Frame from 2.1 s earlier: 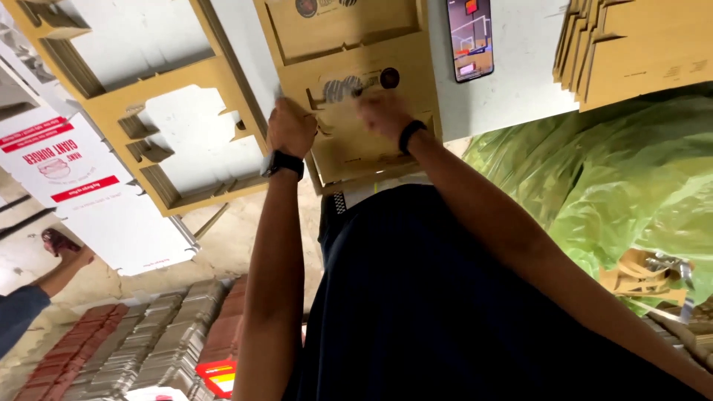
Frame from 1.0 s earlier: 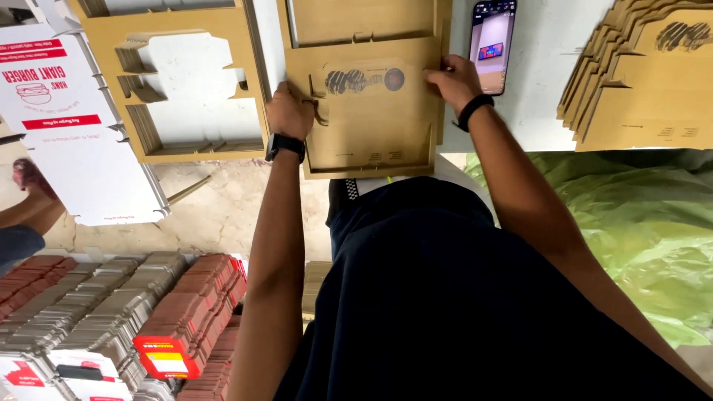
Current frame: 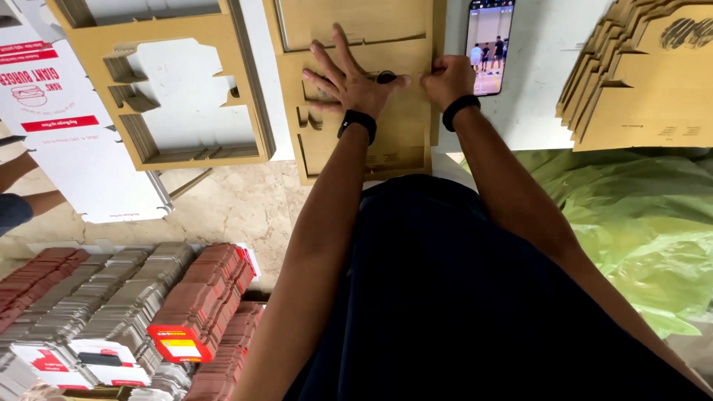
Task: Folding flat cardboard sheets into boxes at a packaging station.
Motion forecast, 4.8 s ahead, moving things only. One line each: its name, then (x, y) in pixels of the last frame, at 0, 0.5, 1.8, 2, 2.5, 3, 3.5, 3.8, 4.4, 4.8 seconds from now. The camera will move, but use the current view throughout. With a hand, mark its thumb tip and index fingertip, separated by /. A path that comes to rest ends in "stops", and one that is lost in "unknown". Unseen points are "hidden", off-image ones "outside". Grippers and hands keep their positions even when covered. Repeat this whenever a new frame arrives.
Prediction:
left hand: (410, 81)/(333, 28) (411, 82)/(327, 31) (408, 82)/(328, 31) (410, 89)/(335, 35) (421, 100)/(344, 43) (419, 100)/(337, 47) (418, 98)/(336, 48) (411, 100)/(337, 48) stops
right hand: (421, 75)/(421, 75) (428, 80)/(426, 85) (409, 90)/(420, 82) (425, 100)/(426, 93) (421, 105)/(428, 97) (426, 104)/(430, 96) (428, 100)/(431, 102) (422, 109)/(430, 107) (425, 107)/(434, 108) (404, 105)/(435, 123)

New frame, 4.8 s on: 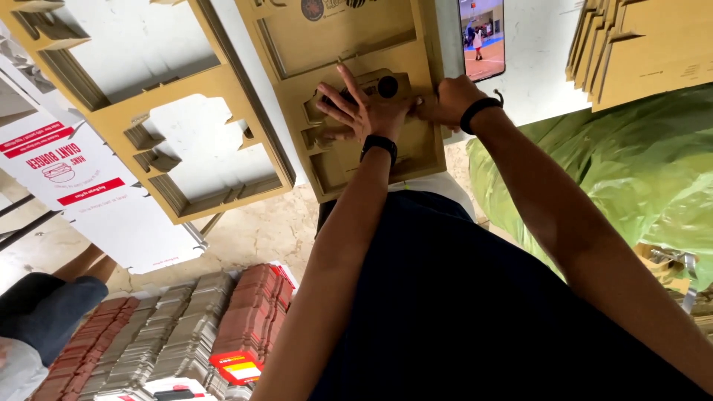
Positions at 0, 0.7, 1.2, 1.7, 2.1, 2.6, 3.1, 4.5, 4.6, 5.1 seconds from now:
left hand: (417, 98)/(337, 67) (418, 100)/(336, 67) (418, 100)/(337, 67) (416, 101)/(337, 65) (411, 108)/(336, 63) (405, 92)/(332, 64) (392, 93)/(332, 59) (413, 123)/(360, 60) (414, 124)/(360, 60) (403, 125)/(357, 62)
right hand: (411, 108)/(445, 119) (415, 115)/(447, 122) (409, 116)/(445, 118) (411, 115)/(441, 128) (414, 115)/(442, 126) (412, 120)/(436, 127) (407, 119)/(431, 130) (420, 105)/(413, 122) (420, 104)/(416, 120) (420, 104)/(416, 116)

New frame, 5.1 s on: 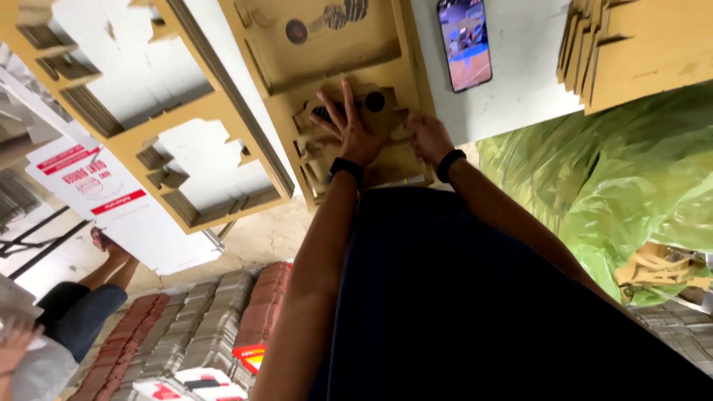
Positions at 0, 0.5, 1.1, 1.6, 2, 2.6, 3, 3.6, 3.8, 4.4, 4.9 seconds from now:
brown cardboard offcut frames: (339, 80) (336, 81) (331, 83) (334, 81) (333, 81) (326, 82) (322, 85) (332, 84) (339, 88) (335, 165) (232, 193)
left hand: (393, 136)/(343, 80) (384, 98)/(322, 87) (385, 97)/(322, 87) (383, 98)/(322, 85) (382, 102)/(320, 90) (300, 104)/(274, 58) (299, 112)/(270, 77) (282, 116)/(266, 81) (280, 121)/(269, 87) (281, 225)/(275, 187) (165, 249)/(125, 226)
right hand: (409, 115)/(406, 126) (396, 105)/(418, 94) (392, 103)/(405, 98) (401, 80)/(395, 102) (404, 79)/(401, 95) (389, 92)/(394, 115) (402, 92)/(398, 112) (409, 96)/(414, 107) (412, 107)/(421, 100) (384, 144)/(433, 67) (327, 163)/(323, 123)

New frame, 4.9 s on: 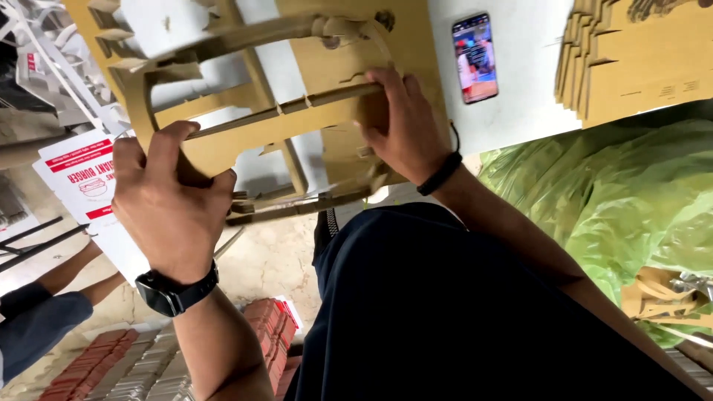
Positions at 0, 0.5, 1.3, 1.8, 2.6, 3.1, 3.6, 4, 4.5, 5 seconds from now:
brown cardboard offcut frames: (284, 125) (86, 110) (202, 109) (206, 108) (197, 109) stops
stack of die-cut brown box blanks: (365, 162) (365, 162) (365, 162) (365, 162) (365, 162) (391, 144) (392, 132) (390, 117) (429, 111) (423, 111)
left hand: (208, 175)/(186, 130) (29, 169)/outside (181, 134)/(158, 116) (176, 135)/(163, 115) (347, 180)/(329, 144) (358, 176)/(336, 178) (350, 170)/(337, 164) (361, 164)/(344, 158) (382, 146)/(369, 133) (367, 156)/(349, 144)
right hand: (365, 125)/(371, 77) (217, 89)/(208, 73) (249, 113)/(248, 83) (256, 105)/(251, 87) (434, 157)/(452, 150) (437, 161)/(450, 143) (438, 142)/(447, 122) (435, 126)/(450, 104) (465, 134)/(473, 115) (481, 140)/(472, 121)

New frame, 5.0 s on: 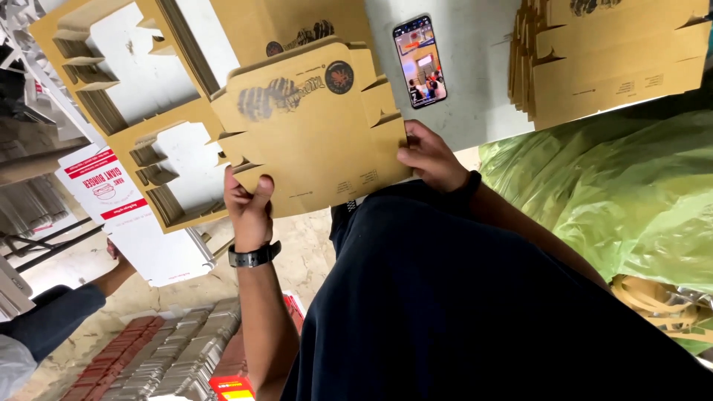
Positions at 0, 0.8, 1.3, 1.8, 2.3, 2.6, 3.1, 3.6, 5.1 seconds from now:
stack of die-cut brown box blanks: (310, 129) (534, 67) (635, 36) (619, 42) stops
batch of printed brown cardboard sheets: (299, 28) (299, 28) (299, 28) (299, 28) (314, 88) (314, 90) (313, 87) stops
left hand: (269, 172)/(254, 161) (447, 112)/(441, 92) (304, 165)/(294, 155) (298, 177)/(285, 173) (290, 171)/(282, 168) (299, 172)/(295, 169) (299, 167)/(294, 170) (298, 168)/(290, 170) (277, 167)/(278, 163)
right hand: (397, 152)/(393, 131) (560, 113)/(569, 99) (650, 82)/(649, 78) (602, 95)/(595, 99) (361, 166)/(387, 135) (370, 162)/(392, 139) (370, 157)/(391, 139) (373, 156)/(390, 139) (401, 133)/(408, 124)

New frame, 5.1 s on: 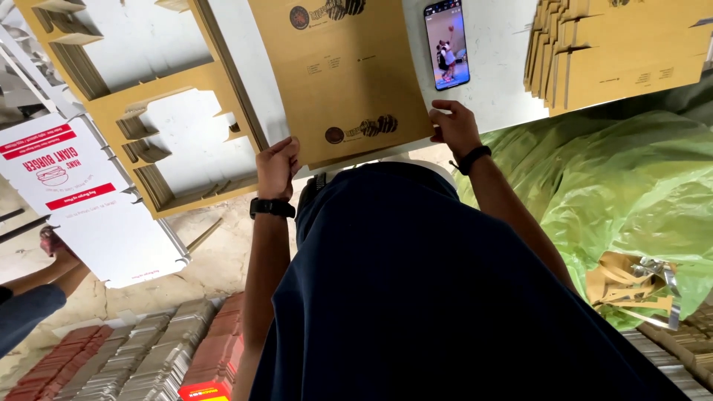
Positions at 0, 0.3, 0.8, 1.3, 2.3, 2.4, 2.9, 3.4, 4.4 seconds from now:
batch of printed brown cardboard sheets: (341, 56) (339, 52) (339, 50) (337, 57) (336, 40) (335, 32) (334, 22) (332, 46) (337, 67)
left hand: (299, 144)/(295, 141) (304, 146)/(298, 142) (305, 146)/(297, 144) (305, 125)/(306, 124) outside/(256, 6) outside/(261, 12) (247, 3)/(256, 13) (269, 136)/(288, 130) (318, 152)/(307, 149)
right hand: (431, 112)/(435, 105) (425, 112)/(428, 109) (423, 113)/(425, 110) (443, 111)/(442, 97) outside outside outside (441, 92)/(415, 98) (326, 152)/(340, 158)

